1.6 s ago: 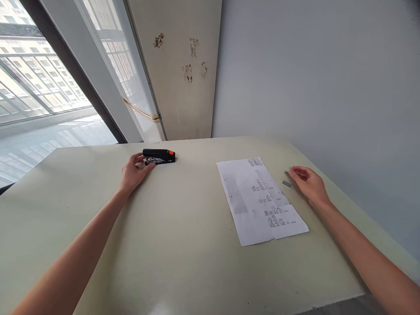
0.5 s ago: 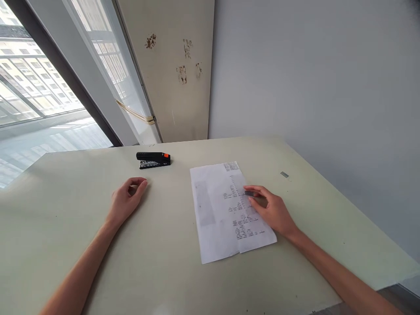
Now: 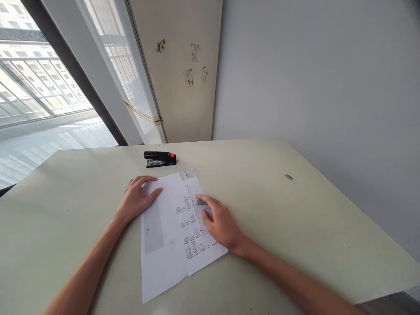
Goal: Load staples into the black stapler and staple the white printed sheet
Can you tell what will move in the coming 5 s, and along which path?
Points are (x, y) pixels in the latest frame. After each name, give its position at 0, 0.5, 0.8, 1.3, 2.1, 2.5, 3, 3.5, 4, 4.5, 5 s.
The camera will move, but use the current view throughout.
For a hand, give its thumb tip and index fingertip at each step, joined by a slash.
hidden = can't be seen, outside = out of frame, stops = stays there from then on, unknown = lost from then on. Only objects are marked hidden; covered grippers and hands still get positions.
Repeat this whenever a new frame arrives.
black stapler with red button: (160, 159) (160, 159) (160, 159) (160, 159) (160, 159) (160, 159) (159, 159) (182, 157) (221, 197) stops
white printed sheet: (178, 228) (157, 227) (148, 219) (151, 216) stops
silver strip of staples: (201, 202) (167, 204) stops
left hand: (161, 188)/(157, 182) (149, 192)/(143, 180) (141, 187)/(135, 179) (143, 188)/(140, 178) (142, 187)/(139, 179) (147, 171)/(142, 155) (157, 160)/(157, 155) (178, 158)/(177, 152) (216, 200)/(217, 192) (206, 207)/(205, 194) (206, 205)/(206, 198)
right hand: (204, 211)/(194, 197) (204, 209)/(198, 211) (202, 212)/(198, 215) (201, 214)/(196, 218) (200, 216)/(195, 219) (200, 218)/(194, 221) (201, 219)/(194, 222) (211, 198)/(207, 199) (238, 184)/(229, 191) (237, 186)/(227, 186) (237, 187)/(227, 185)

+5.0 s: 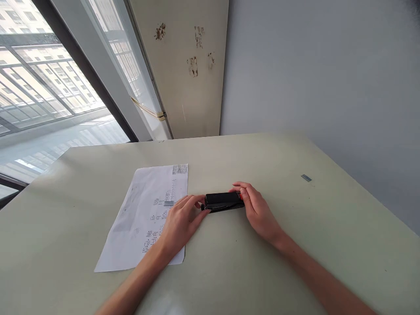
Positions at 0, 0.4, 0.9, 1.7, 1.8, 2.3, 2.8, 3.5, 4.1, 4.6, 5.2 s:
silver strip of staples: (169, 203) (169, 203) (168, 203) (167, 203) (167, 201) (168, 195) (172, 195) (177, 197) (195, 211) (196, 212) (194, 209)
left hand: (207, 209)/(207, 201) (207, 208)/(209, 204) (196, 204)/(197, 200) (175, 202)/(171, 204) (174, 200)/(171, 203) (174, 195)/(174, 194) (168, 187)/(174, 194) (186, 197)/(187, 190) (201, 212)/(206, 207) (201, 212)/(207, 206) (199, 212)/(200, 209)
right hand: (243, 190)/(232, 186) (226, 206)/(226, 198) (233, 198)/(233, 193) (232, 200)/(233, 193) (232, 200)/(233, 193) (232, 200)/(234, 193) (232, 200)/(233, 193) (232, 201)/(233, 193) (229, 208)/(228, 202) (228, 213)/(227, 205) (228, 213)/(227, 206)

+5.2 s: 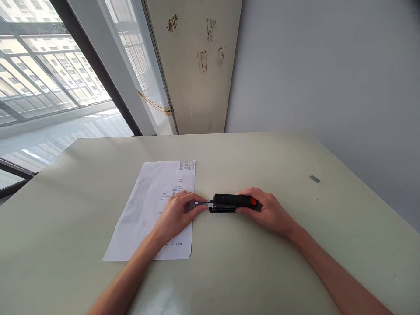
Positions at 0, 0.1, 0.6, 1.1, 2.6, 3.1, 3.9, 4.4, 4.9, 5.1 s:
silver strip of staples: (201, 203) (201, 204) (200, 203) (197, 194) (190, 189) (189, 188) (195, 186) (205, 203) stops
left hand: (207, 206)/(207, 204) (207, 206)/(208, 203) (204, 205)/(208, 203) (194, 194)/(198, 195) (189, 184)/(189, 198) (187, 183)/(196, 187) (194, 191)/(200, 185) (204, 202)/(208, 199) (206, 207)/(210, 204) (205, 207)/(209, 204)

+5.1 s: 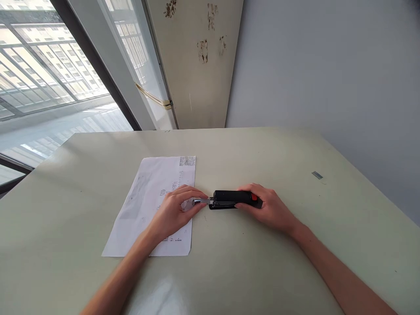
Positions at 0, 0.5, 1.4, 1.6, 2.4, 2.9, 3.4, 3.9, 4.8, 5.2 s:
silver strip of staples: (204, 200) (203, 201) (206, 202) (203, 202) (204, 208) (203, 216) hidden hidden (200, 198) (213, 214)
left hand: (204, 203)/(208, 200) (203, 202)/(207, 200) (205, 204)/(210, 203) (205, 205)/(209, 203) (202, 202)/(206, 201) (204, 222)/(204, 216) (194, 193)/(200, 196) (194, 196)/(205, 183) (197, 192)/(194, 184) (209, 209)/(208, 201)
right hand: (237, 204)/(235, 197) (237, 204)/(235, 197) (237, 203)/(236, 197) (237, 204)/(236, 197) (237, 204)/(235, 197) (237, 204)/(236, 197) (237, 204)/(236, 197) (238, 204)/(236, 197) (238, 204)/(237, 196) (217, 216)/(212, 210)

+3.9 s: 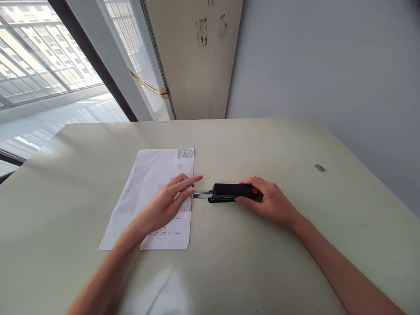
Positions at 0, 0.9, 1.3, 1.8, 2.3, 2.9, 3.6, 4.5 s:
black stapler with red button: (235, 192) (235, 192) (232, 193) (232, 193) (232, 193) (232, 193) (236, 194) (235, 201)
silver strip of staples: hidden (198, 191) (211, 209) (213, 217) (214, 215) (200, 196) (201, 194) (213, 216)
left hand: (192, 189)/(203, 176) (194, 185)/(191, 177) (207, 203)/(206, 195) (208, 214)/(207, 206) (212, 219)/(212, 213) (196, 199)/(196, 196) (196, 197)/(197, 193) (211, 223)/(211, 218)
right hand: (237, 197)/(235, 190) (237, 198)/(236, 189) (215, 211)/(210, 205) (215, 221)/(212, 219) (221, 215)/(215, 214) (235, 195)/(228, 189) (235, 197)/(225, 191) (237, 182)/(232, 189)

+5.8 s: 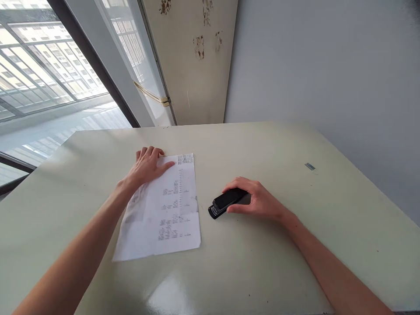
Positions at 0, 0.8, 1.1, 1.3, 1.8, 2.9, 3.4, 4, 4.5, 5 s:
black stapler with red button: (229, 200) (228, 190) (228, 189) (228, 187) (224, 188) (218, 194) (231, 187) (221, 190) (229, 181) (222, 173)
white printed sheet: (162, 204) (174, 241) (179, 241) (180, 243) (176, 247) (178, 252) (178, 252) (178, 252) (176, 248) (175, 239)
left hand: (173, 162)/(166, 157) (184, 182)/(177, 185) (185, 182)/(178, 188) (184, 183)/(180, 185) (210, 213)/(211, 185) (210, 211)/(212, 184) (209, 212)/(210, 186) (173, 179)/(169, 179) (171, 177)/(165, 186) (171, 176)/(163, 188)
right hand: (224, 208)/(224, 197) (225, 196)/(226, 188) (224, 194)/(226, 187) (224, 193)/(228, 185) (220, 168)/(218, 166) (204, 175)/(204, 175) (205, 179)/(205, 171) (219, 181)/(215, 185) (229, 184)/(230, 175) (230, 177)/(229, 169)

